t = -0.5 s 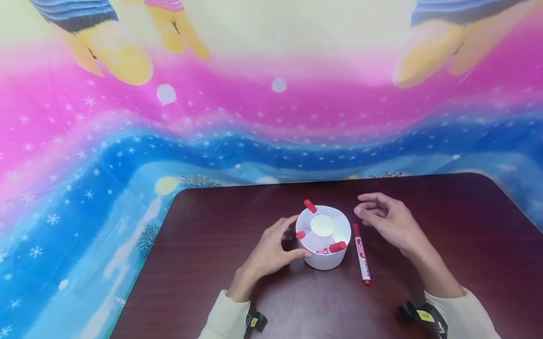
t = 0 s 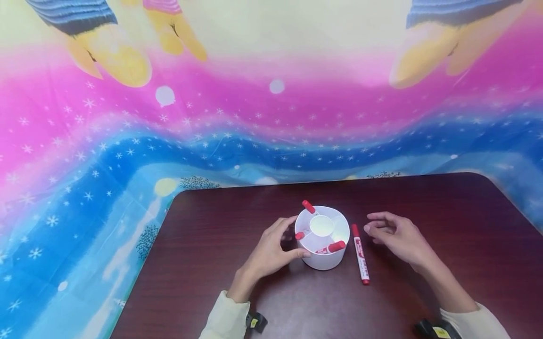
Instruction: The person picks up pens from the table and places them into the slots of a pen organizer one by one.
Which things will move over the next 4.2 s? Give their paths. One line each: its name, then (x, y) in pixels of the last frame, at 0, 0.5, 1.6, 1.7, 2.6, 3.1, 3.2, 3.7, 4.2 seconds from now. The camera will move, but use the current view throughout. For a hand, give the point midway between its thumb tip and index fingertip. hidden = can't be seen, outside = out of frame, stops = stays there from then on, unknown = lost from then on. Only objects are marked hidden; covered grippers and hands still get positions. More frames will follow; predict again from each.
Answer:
white marker with red cap: (361, 254) (361, 254) (364, 255) (364, 254) (370, 218) (363, 205) (362, 203) (356, 203) (353, 205)
right hand: (369, 224) (369, 234) (361, 242) (362, 242) (371, 207) (368, 193) (366, 191) (360, 193) (357, 195)

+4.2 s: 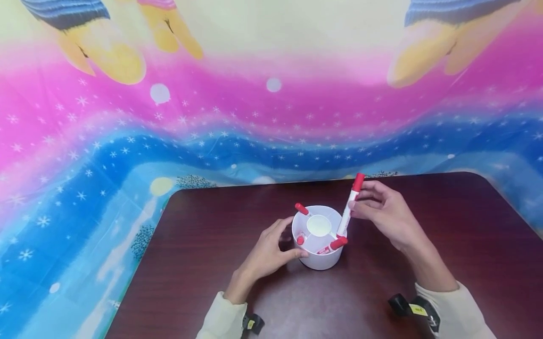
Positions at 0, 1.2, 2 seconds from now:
white marker with red cap: (350, 205) (343, 210) (340, 213)
right hand: (355, 195) (348, 200) (344, 203)

